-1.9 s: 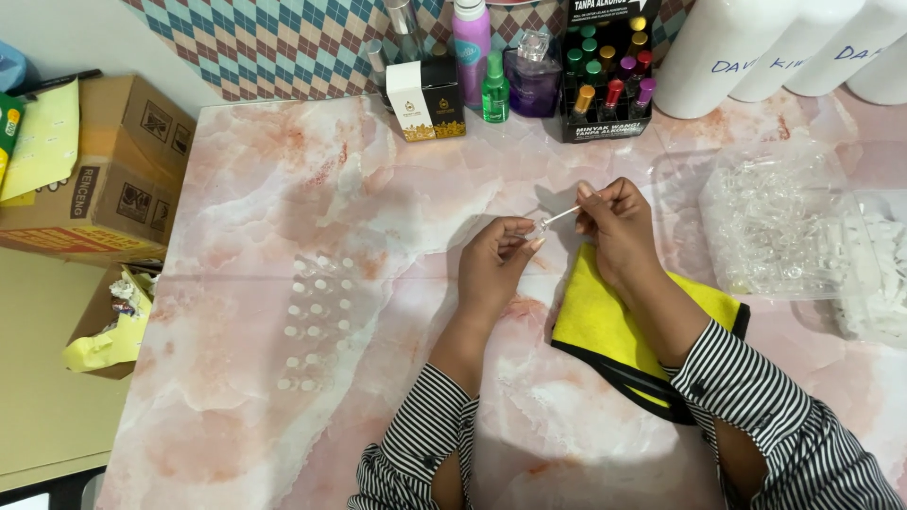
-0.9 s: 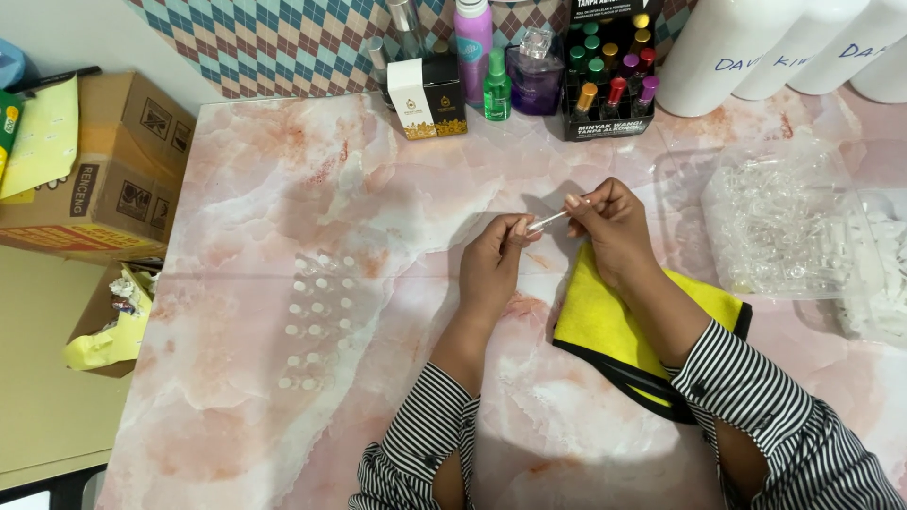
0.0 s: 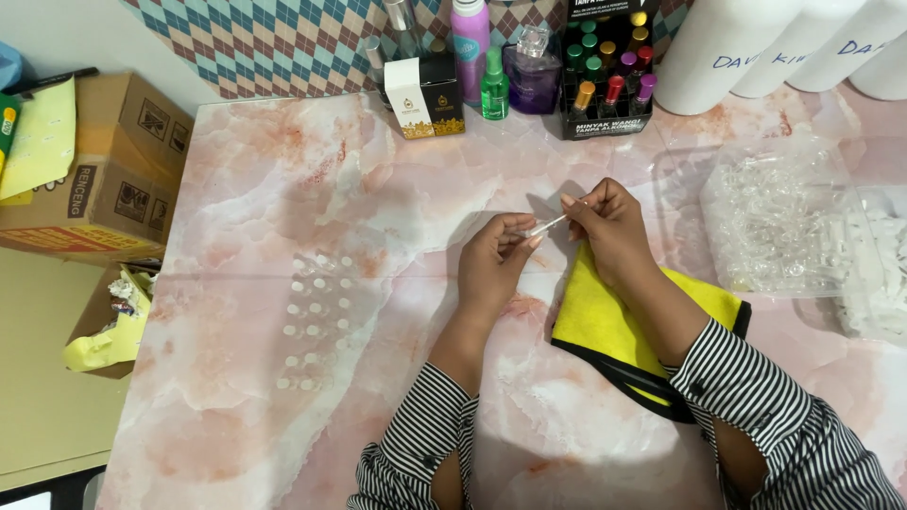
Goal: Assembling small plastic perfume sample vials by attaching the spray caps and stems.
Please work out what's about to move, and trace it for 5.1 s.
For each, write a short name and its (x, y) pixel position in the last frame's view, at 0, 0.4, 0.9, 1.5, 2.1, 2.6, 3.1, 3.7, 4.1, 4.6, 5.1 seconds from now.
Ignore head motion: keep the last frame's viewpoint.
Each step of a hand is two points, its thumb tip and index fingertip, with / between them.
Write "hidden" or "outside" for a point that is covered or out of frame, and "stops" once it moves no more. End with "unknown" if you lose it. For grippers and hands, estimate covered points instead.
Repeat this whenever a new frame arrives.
small clear vial: (529, 234) (530, 234) (532, 234) (530, 243) (532, 238) (531, 237) (532, 241) (526, 226) (533, 229) (536, 226) (547, 229)
white cotton swab: (556, 220) (554, 218) (555, 219) (548, 229) (556, 221) (554, 220) (557, 221) (553, 232) (561, 241) hidden hidden
yellow cloth with black trim: (631, 327) (631, 327) (631, 327) (631, 327) (631, 327) (631, 327) (631, 327) (631, 327) (631, 327) (609, 317) (601, 304)
left hand: (540, 238)/(533, 220) (539, 241)/(531, 221) (543, 243)/(535, 224) (549, 246)/(538, 223) (524, 228)/(537, 217) (545, 238)/(537, 219) (547, 244)/(536, 218) (526, 226)/(526, 211) (540, 235)/(529, 213) (537, 235)/(534, 217) (547, 237)/(551, 215)
right hand: (564, 196)/(582, 208) (558, 198)/(577, 208) (560, 196)/(578, 209) (550, 206)/(570, 215) (567, 193)/(580, 205) (561, 197)/(579, 209) (573, 191)/(590, 204) (551, 236)/(553, 226) (587, 274)/(601, 244) (566, 262)/(568, 243) (561, 241)/(563, 234)

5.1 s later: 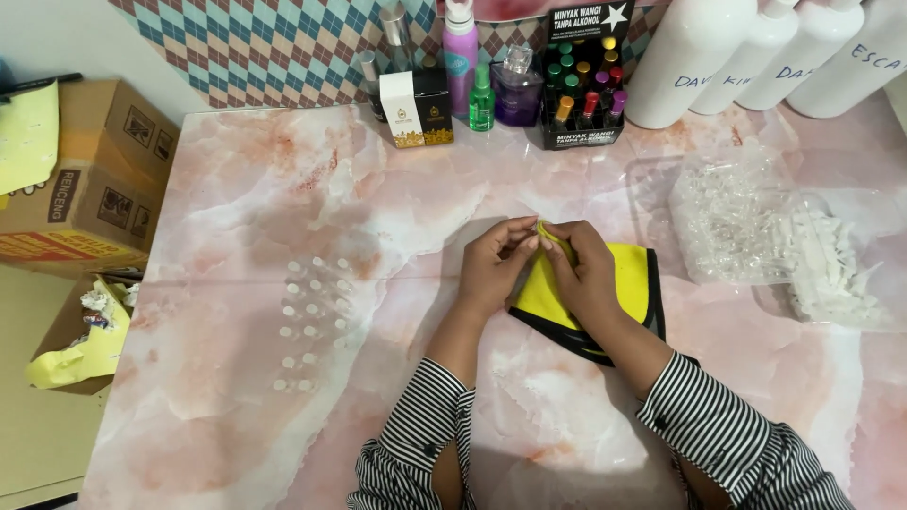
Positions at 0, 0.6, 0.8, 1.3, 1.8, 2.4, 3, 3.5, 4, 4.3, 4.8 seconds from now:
left hand: (535, 237)/(538, 216) (525, 227)/(522, 208) (540, 237)/(536, 218) (522, 227)/(521, 208) (538, 235)/(536, 214) (524, 227)/(525, 210) (544, 241)/(535, 223) (515, 222)/(515, 203) (549, 243)/(543, 218) (535, 234)/(532, 213) (527, 228)/(533, 211)
right hand: (548, 241)/(549, 235) (544, 245)/(547, 237) (543, 248)/(546, 242) (534, 250)/(538, 243) (540, 248)/(542, 239) (537, 249)/(543, 241) (545, 246)/(548, 238) (523, 259)/(527, 252) (547, 242)/(549, 234) (540, 245)/(544, 238) (546, 243)/(551, 236)

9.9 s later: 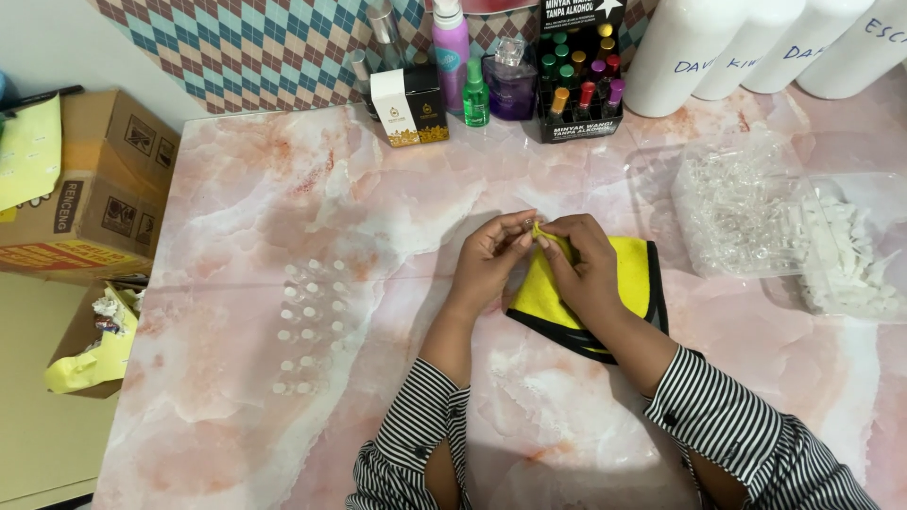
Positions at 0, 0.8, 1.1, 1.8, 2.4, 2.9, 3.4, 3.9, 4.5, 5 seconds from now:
left hand: (536, 236)/(536, 209) (526, 229)/(517, 199) (534, 233)/(532, 207) (525, 228)/(517, 204) (543, 240)/(535, 215) (525, 227)/(518, 206) (533, 233)/(535, 216) (518, 230)/(529, 217) (548, 249)/(539, 231) (525, 226)/(526, 209)

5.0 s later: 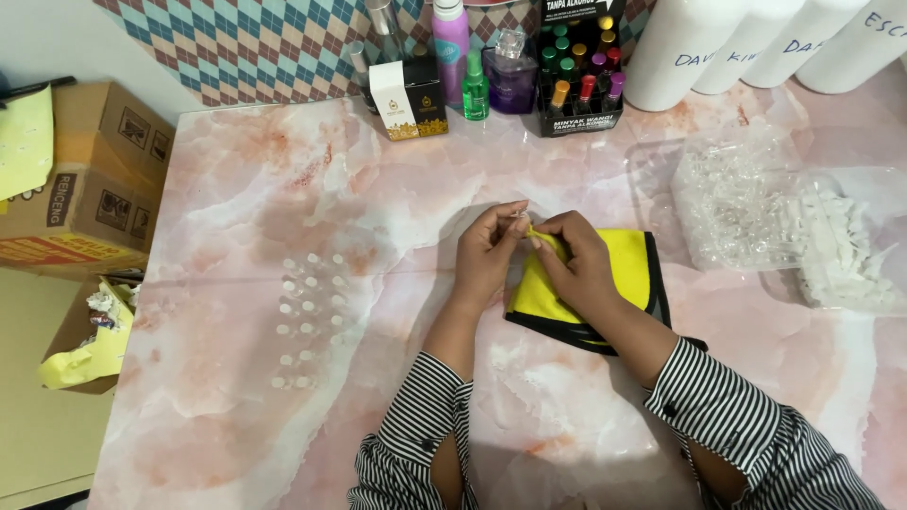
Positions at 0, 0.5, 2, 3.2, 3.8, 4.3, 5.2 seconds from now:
small clear vial: (522, 221) (533, 222) (525, 220) hidden hidden hidden (541, 228)
yellow cloth with black trim: (588, 285) (588, 285) (598, 285) (602, 297) stops
white vial cap with stem: hidden hidden hidden hidden (856, 233) (674, 215) (573, 211)
left hand: (526, 219)/(526, 203) (537, 222)/(538, 207) (524, 218)/(522, 203) (825, 276)/(823, 275) (847, 268)/(855, 261) (611, 220)/(605, 201) (552, 232)/(541, 214)
right hand: (537, 240)/(539, 232) (550, 227)/(554, 220) (542, 235)/(546, 217) (829, 264)/(818, 235) (853, 241)/(857, 222) (668, 209)/(691, 202) (571, 209)/(590, 202)

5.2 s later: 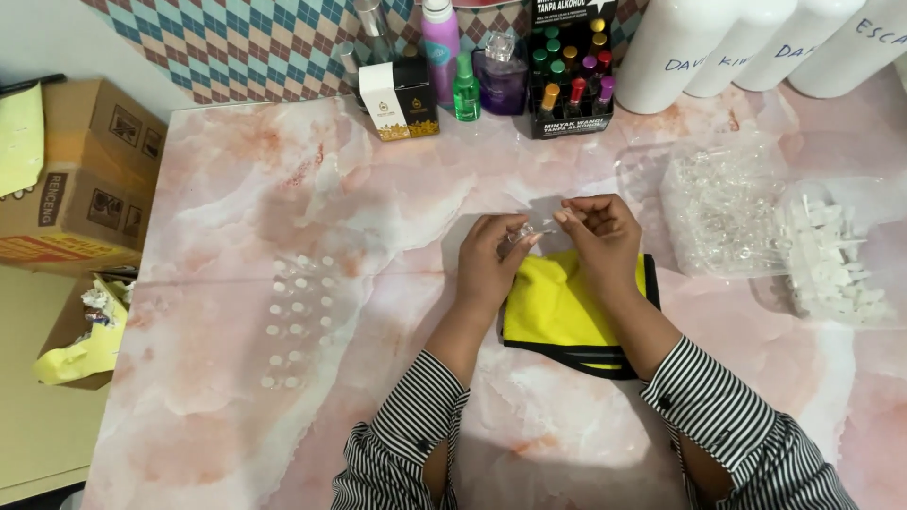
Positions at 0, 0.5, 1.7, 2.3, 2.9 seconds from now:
small clear vial: (526, 231) (523, 235) (496, 222) (524, 222) (512, 223)
white vial cap with stem: (558, 214) (536, 230) (503, 211) (526, 211) (511, 208)
left hand: (537, 235)/(527, 217) (538, 240)/(527, 230) (495, 214)/(494, 196) (524, 225)/(522, 208) (509, 218)/(510, 204)
right hand: (556, 212)/(575, 205) (537, 227)/(548, 223) (526, 250)/(536, 233) (539, 235)/(540, 227) (524, 245)/(528, 237)

